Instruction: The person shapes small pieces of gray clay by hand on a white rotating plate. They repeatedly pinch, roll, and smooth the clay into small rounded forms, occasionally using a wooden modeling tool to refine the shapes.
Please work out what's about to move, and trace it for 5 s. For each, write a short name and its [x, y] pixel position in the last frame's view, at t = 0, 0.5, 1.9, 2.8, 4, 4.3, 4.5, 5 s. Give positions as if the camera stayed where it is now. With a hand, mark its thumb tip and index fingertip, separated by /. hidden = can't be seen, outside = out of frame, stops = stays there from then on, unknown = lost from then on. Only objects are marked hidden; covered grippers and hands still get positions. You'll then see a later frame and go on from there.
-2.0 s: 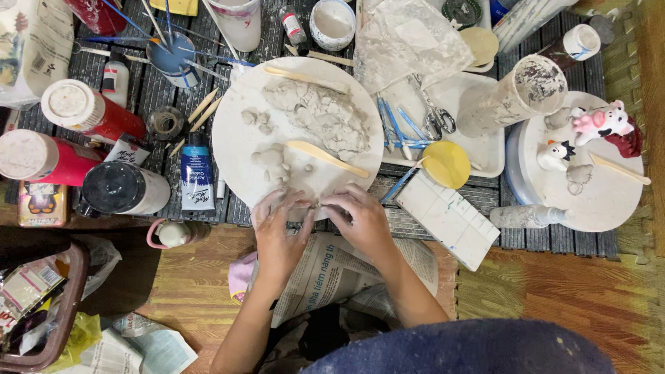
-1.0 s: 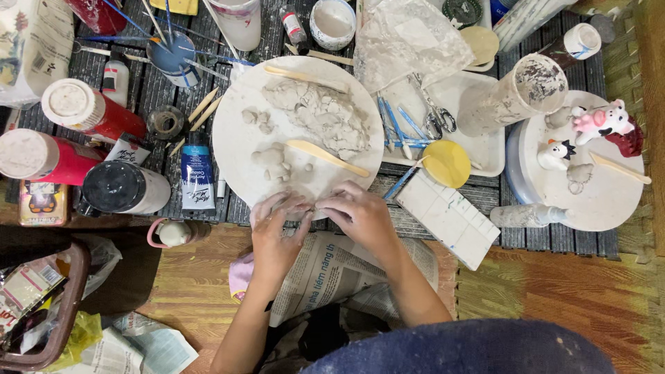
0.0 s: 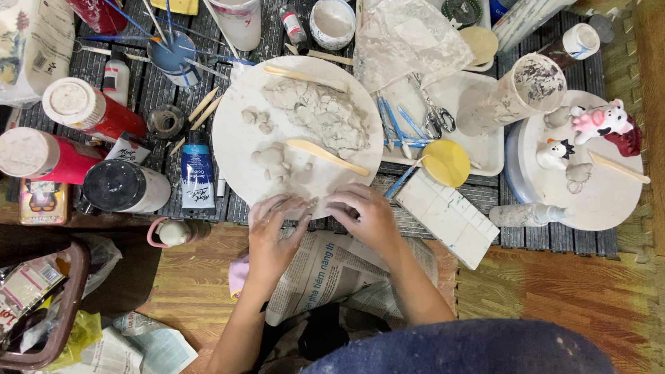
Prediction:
small gray clay piece: [312, 206] [308, 204] [305, 208] [298, 206] [331, 217] [329, 215] [330, 221] [319, 214]
left hand: [306, 218]/[298, 200] [303, 212]/[300, 201] [298, 216]/[293, 207] [296, 214]/[290, 203] [327, 226]/[324, 212] [323, 221]/[323, 212] [325, 219]/[320, 212] [346, 140]/[346, 128]
right hand: [329, 209]/[328, 197] [321, 209]/[315, 200] [319, 210]/[315, 201] [372, 156]/[377, 142] [336, 217]/[336, 211] [334, 215]/[333, 209] [334, 215]/[332, 209] [358, 201]/[359, 199]

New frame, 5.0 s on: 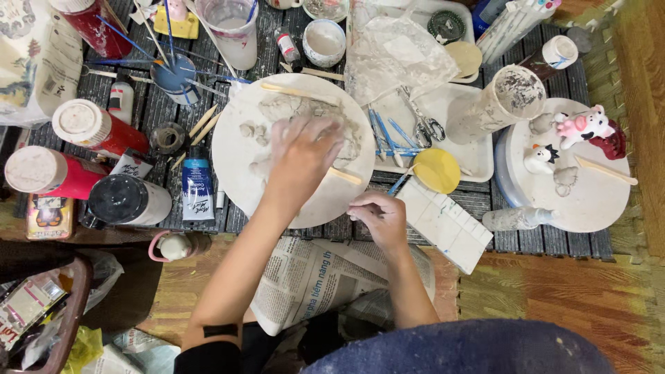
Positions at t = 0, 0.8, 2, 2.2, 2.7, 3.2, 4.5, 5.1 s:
small gray clay piece: [313, 221] [294, 211] [308, 213] [307, 215] [307, 213] [311, 214] [301, 207] [302, 209]
left hand: [337, 149]/[337, 138] [288, 187]/[292, 170] [305, 224]/[305, 210] [305, 223]/[304, 213] [308, 224]/[300, 187] [309, 226]/[303, 191] [301, 217]/[293, 202] [301, 223]/[295, 208]
right hand: [353, 209]/[353, 206] [343, 206]/[338, 198] [329, 206]/[327, 201] [328, 208]/[325, 201] [321, 212]/[319, 204] [319, 215]/[317, 208] [332, 206]/[328, 200] [330, 209]/[326, 202]

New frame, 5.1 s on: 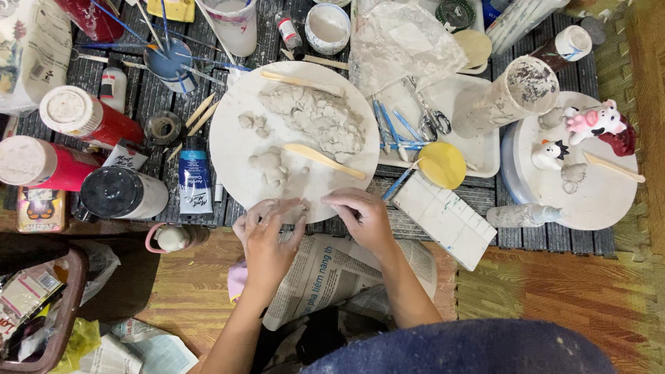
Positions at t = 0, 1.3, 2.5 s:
small gray clay piece: [303, 205] hidden [326, 196]
left hand: [302, 219]/[296, 203] [300, 219]/[336, 181] [318, 221]/[308, 202]
right hand: [332, 204]/[328, 198] [298, 232]/[316, 172] [336, 203]/[332, 195]

